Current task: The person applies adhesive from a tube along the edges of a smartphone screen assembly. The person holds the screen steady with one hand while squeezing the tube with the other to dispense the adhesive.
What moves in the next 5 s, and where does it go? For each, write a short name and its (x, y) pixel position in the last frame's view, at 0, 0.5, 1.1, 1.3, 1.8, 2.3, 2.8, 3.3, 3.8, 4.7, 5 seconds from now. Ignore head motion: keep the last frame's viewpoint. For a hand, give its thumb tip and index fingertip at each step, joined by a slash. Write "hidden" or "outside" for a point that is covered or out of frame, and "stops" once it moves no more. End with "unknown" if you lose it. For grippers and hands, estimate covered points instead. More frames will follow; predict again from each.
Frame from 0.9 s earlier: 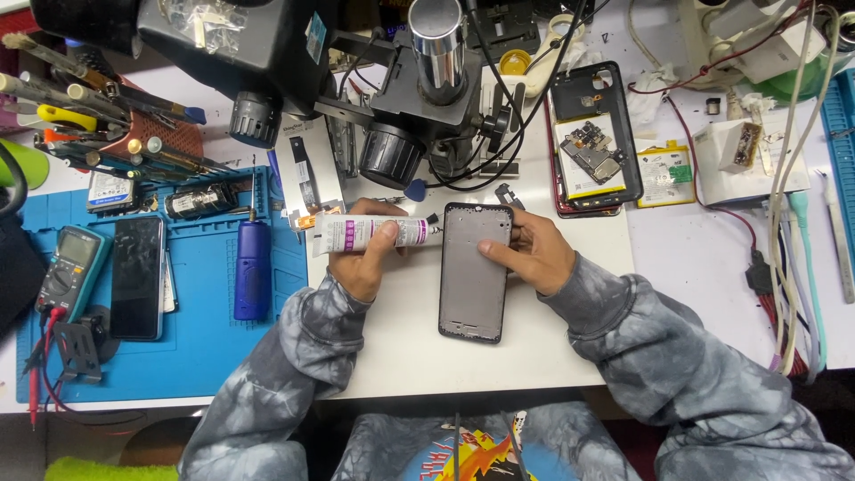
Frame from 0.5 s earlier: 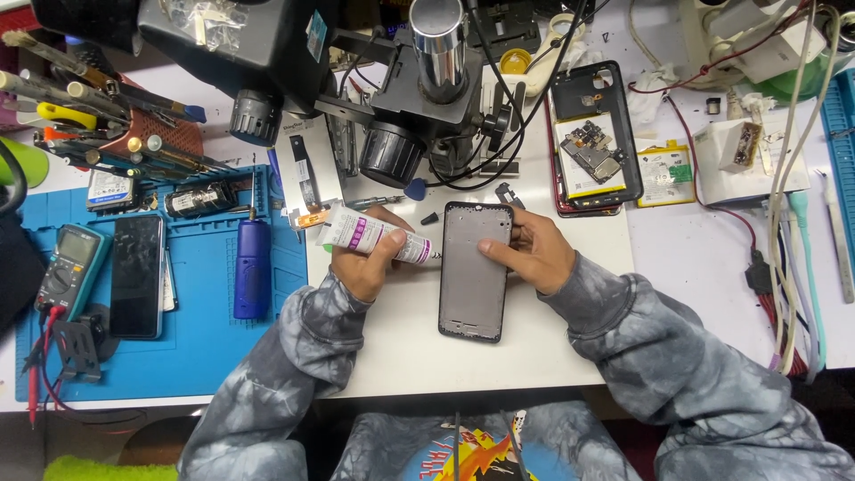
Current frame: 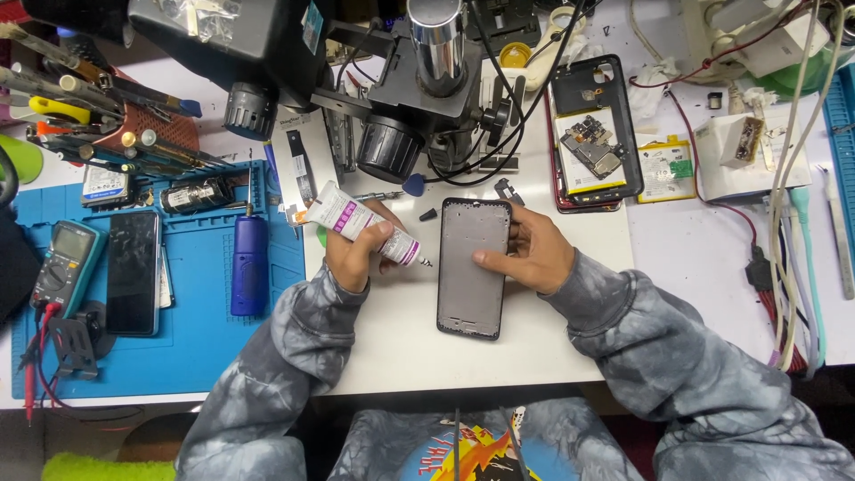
white and purple adhesive tube: (365, 226) (376, 229) (381, 232) (382, 232) (381, 236) (383, 237) (384, 240) (385, 238) (385, 237) stops
black-edged gray phone screen assembly: (473, 269) (483, 254) stops
left hand: (390, 224)/(402, 229) (400, 227)/(411, 229) (406, 228)/(415, 229) (404, 230)/(413, 230) (402, 231)/(411, 231) (406, 235)/(415, 234) (407, 238)/(415, 238) (408, 236)/(417, 235) (406, 233)/(416, 232) (403, 229)/(411, 225) (399, 225)/(410, 219)
right hand: (475, 254)/(475, 218) (487, 226)/(492, 207) stops

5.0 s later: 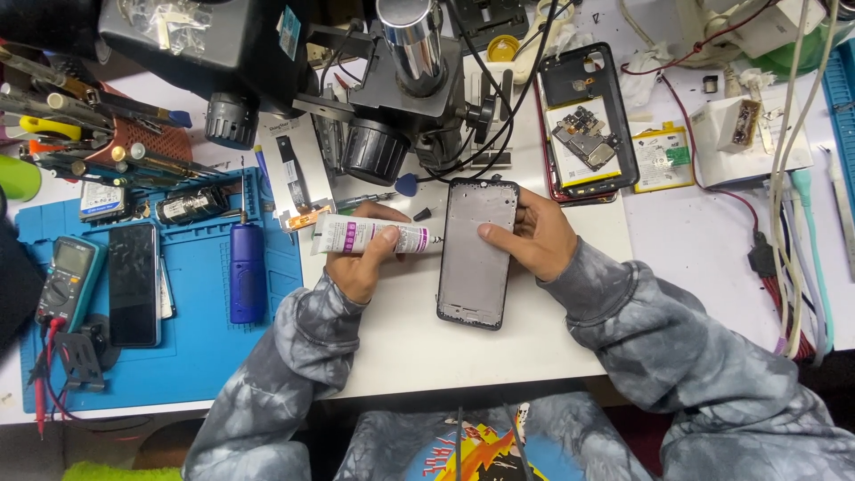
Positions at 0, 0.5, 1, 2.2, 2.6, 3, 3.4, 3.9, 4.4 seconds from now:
white and purple adhesive tube: (374, 235) (372, 234) (366, 225) (366, 227) (365, 226) (357, 222) (357, 226) (371, 233) (394, 266)
black-edged gray phone screen assembly: (477, 254) (477, 254) (477, 255) (475, 263) (474, 266) (475, 256) (487, 243) (485, 233) (477, 235)
left hand: (391, 227)/(403, 220) (391, 227)/(403, 218) (384, 217)/(391, 201) (386, 222)/(393, 204) (384, 218)/(391, 198) (371, 214)/(384, 199) (367, 216)/(395, 224) (391, 234)/(411, 234) (424, 275)/(427, 268)
right hand: (480, 227)/(483, 204) (479, 226)/(482, 202) (478, 227)/(483, 210) (475, 238)/(479, 224) (475, 241)/(479, 228) (475, 235)/(478, 210) (477, 233)/(480, 212) (478, 254)/(476, 187) (470, 266)/(470, 211)

